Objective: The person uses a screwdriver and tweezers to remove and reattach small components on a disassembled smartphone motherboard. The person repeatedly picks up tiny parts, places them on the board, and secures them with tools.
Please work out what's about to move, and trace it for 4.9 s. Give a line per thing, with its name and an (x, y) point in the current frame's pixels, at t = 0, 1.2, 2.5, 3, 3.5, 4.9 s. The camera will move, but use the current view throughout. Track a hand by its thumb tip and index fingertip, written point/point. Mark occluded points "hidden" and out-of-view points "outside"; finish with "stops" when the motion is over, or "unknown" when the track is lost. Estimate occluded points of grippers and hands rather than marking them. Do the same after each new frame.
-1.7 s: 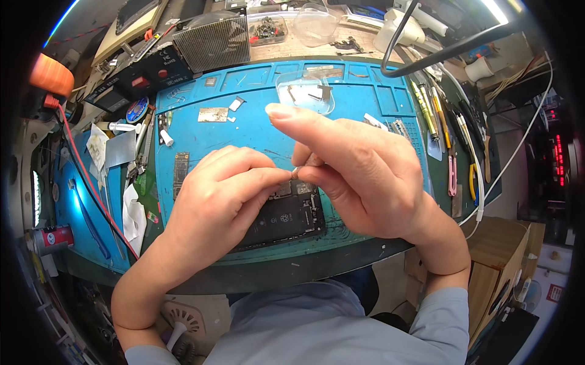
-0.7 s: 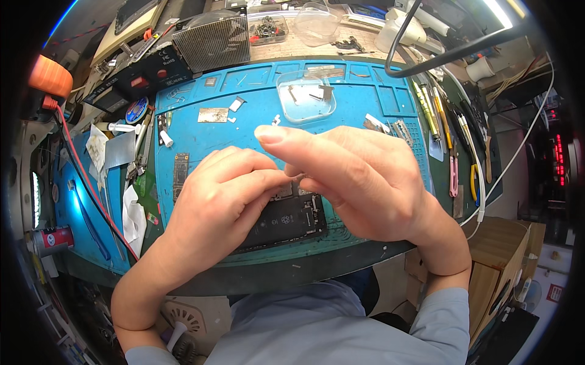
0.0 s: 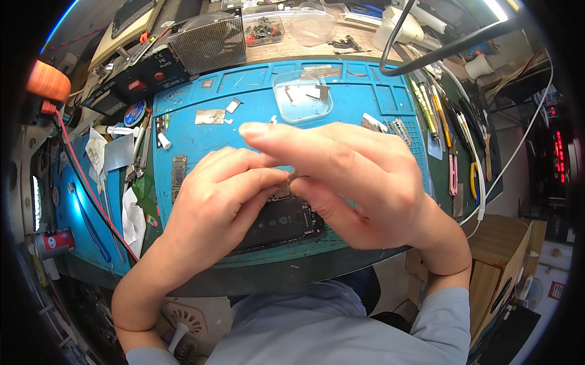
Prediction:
silver and copper precision screwdriver: hidden (341, 134) (337, 147) (316, 163) (309, 163) hidden
left hand: (270, 192)/(278, 178) (270, 185)/(261, 170) (267, 185)/(262, 170) (271, 189)/(282, 177) (271, 190)/(284, 176) (270, 189)/(277, 172)
right hand: (288, 187)/(262, 134) (313, 147)/(347, 47) (306, 159)/(331, 65) (291, 175)/(280, 111) (287, 176)/(271, 117) (285, 183)/(266, 131)

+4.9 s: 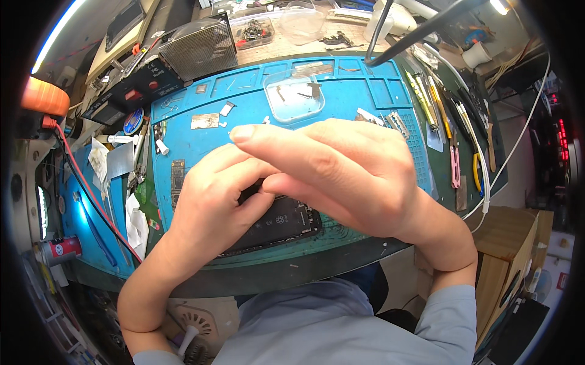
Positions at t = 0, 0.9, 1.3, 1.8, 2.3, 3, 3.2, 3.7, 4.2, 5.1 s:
silver and copper precision screwdriver: hidden hidden (310, 145) (334, 118) (308, 141) (303, 146) (303, 146) (306, 145) (391, 110) (399, 129)
left hand: (267, 189)/(273, 171) (268, 187)/(274, 169) (273, 191)/(278, 172) (266, 178)/(262, 166) (270, 184)/(273, 173) (270, 186)/(274, 175) (270, 186)/(274, 174) (272, 185)/(274, 174) (261, 180)/(263, 171) (260, 181)/(263, 172)
right hand: (278, 182)/(254, 132) (285, 178)/(249, 125) (293, 160)/(272, 95) (307, 129)/(330, 34) (290, 156)/(275, 87) (286, 159)/(268, 99) (287, 157)/(268, 99) (288, 162)/(271, 97) (380, 117)/(373, 83) (396, 197)/(395, 179)

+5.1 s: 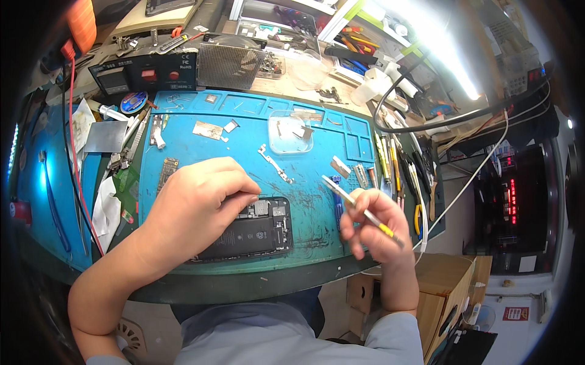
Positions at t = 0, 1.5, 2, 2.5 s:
metal tweezers with yellow band: (364, 212) (328, 226) stops
right hand: (358, 229)/(358, 216) (305, 230)/(299, 213) stops

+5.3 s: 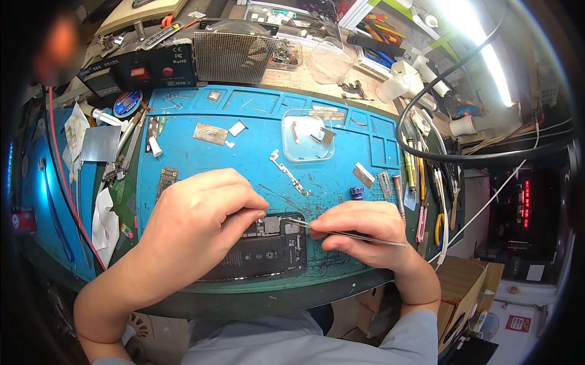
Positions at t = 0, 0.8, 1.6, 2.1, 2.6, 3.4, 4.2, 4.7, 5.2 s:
silver and copper precision screwdriver: (399, 194) (399, 194) (359, 210) (346, 212) (339, 209) (310, 216) hidden hidden hidden
metal tweezers with yellow band: (347, 234) (402, 230) stops
left hand: (249, 215)/(256, 206) (248, 209)/(252, 201) (243, 199)/(243, 186) (244, 208)/(242, 196) (242, 204)/(240, 193) (261, 221)/(277, 211) (259, 220)/(273, 208) (258, 220)/(271, 210) (261, 217)/(267, 207)
right hand: (320, 248)/(313, 227) (407, 195)/(414, 183) (352, 211)/(416, 153) (337, 217)/(386, 158) (330, 211)/(372, 163) (297, 219)/(302, 180) (292, 220)/(293, 176) (290, 220)/(290, 179) (290, 217)/(288, 173)

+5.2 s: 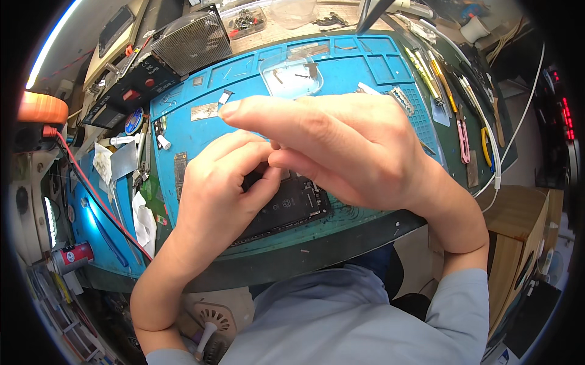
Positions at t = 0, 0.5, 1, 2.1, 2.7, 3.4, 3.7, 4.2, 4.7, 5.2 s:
silver and copper precision screwdriver: hidden hidden hidden (269, 146) hidden hidden hidden (324, 63) (292, 99) (287, 107)
left hand: (272, 171)/(273, 158) (270, 170)/(274, 155) (268, 173)/(272, 153) (267, 172)/(271, 154) (267, 172)/(269, 157) (269, 172)/(271, 154) (271, 170)/(270, 154) (180, 120)/(182, 110) (216, 141)/(214, 131) (247, 155)/(237, 146)
right hand: (282, 156)/(248, 111) (277, 158)/(243, 110) (276, 158)/(231, 112) (283, 152)/(222, 112) (290, 151)/(228, 112) (283, 158)/(225, 109) (290, 150)/(229, 110) (317, 76)/(323, 27) (297, 100)/(295, 61) (295, 107)/(299, 62)

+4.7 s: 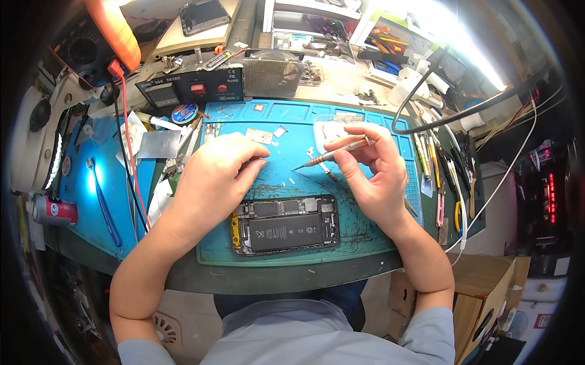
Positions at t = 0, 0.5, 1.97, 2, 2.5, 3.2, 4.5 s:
silver and copper precision screwdriver: (334, 153) (335, 159) (342, 180) (340, 182) (332, 184) (318, 191) (359, 174)
left hand: (258, 164)/(260, 155) (282, 184)/(277, 174) (288, 199)/(297, 190) (288, 201)/(298, 193) (287, 205)/(298, 197) (289, 205)/(297, 197) (291, 199)/(289, 192)
right hand: (336, 155)/(346, 127) (340, 161)/(353, 131) (336, 181)/(341, 136) (332, 184)/(336, 139) (324, 185)/(323, 147) (313, 197)/(308, 159) (351, 178)/(375, 127)

